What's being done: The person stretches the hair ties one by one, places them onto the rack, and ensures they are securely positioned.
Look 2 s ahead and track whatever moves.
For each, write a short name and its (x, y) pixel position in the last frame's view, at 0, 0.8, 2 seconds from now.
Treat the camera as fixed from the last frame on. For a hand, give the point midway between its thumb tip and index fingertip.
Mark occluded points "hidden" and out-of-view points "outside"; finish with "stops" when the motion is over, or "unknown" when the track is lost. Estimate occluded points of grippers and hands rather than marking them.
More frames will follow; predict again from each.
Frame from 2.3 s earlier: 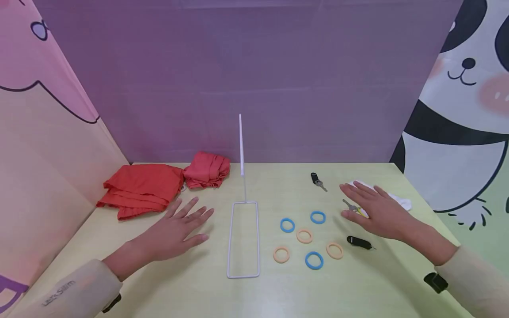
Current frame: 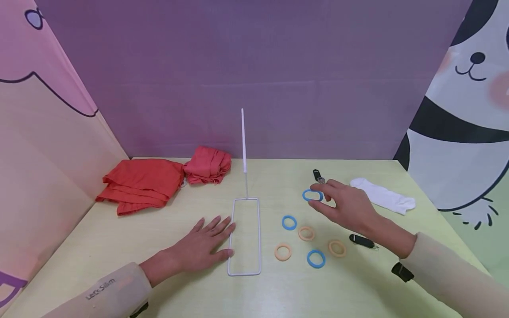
blue hair tie: (313, 195) (255, 188) (246, 128)
right hand: (302, 197) (246, 187) (239, 127)

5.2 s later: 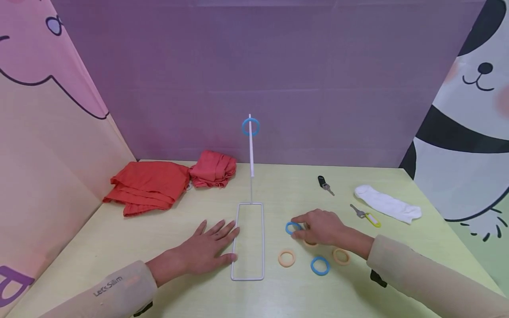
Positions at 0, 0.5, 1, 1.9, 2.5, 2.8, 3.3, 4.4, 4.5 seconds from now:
blue hair tie: (293, 228) (294, 226) (291, 195) (255, 178) (254, 149) (255, 137) (255, 133) (248, 131) (248, 131)
right hand: (284, 226) (285, 224) (282, 197) (248, 179) (247, 151) (248, 138) (248, 133) (249, 132) unknown

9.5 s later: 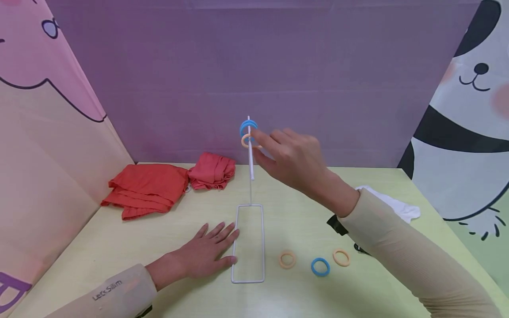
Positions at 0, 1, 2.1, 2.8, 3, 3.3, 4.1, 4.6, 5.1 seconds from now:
orange hair tie: (252, 141) (251, 131) stops
orange hair tie: (287, 260) (287, 260) (287, 260) (287, 260) (287, 260) (286, 259) (275, 195) (255, 177) (252, 153)
right hand: (245, 143) (245, 132) (276, 227) (278, 261) (278, 260) (278, 257) (268, 194) (249, 177) (248, 153)

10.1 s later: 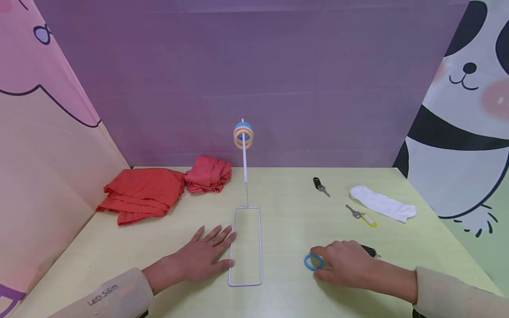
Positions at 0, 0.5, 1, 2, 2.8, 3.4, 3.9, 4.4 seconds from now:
blue hair tie: (314, 261) (315, 262) (307, 241) (244, 176) (248, 146) stops
right hand: (305, 263) (306, 263) (297, 239) (239, 176) (242, 146) (242, 142) (278, 192) (325, 249)

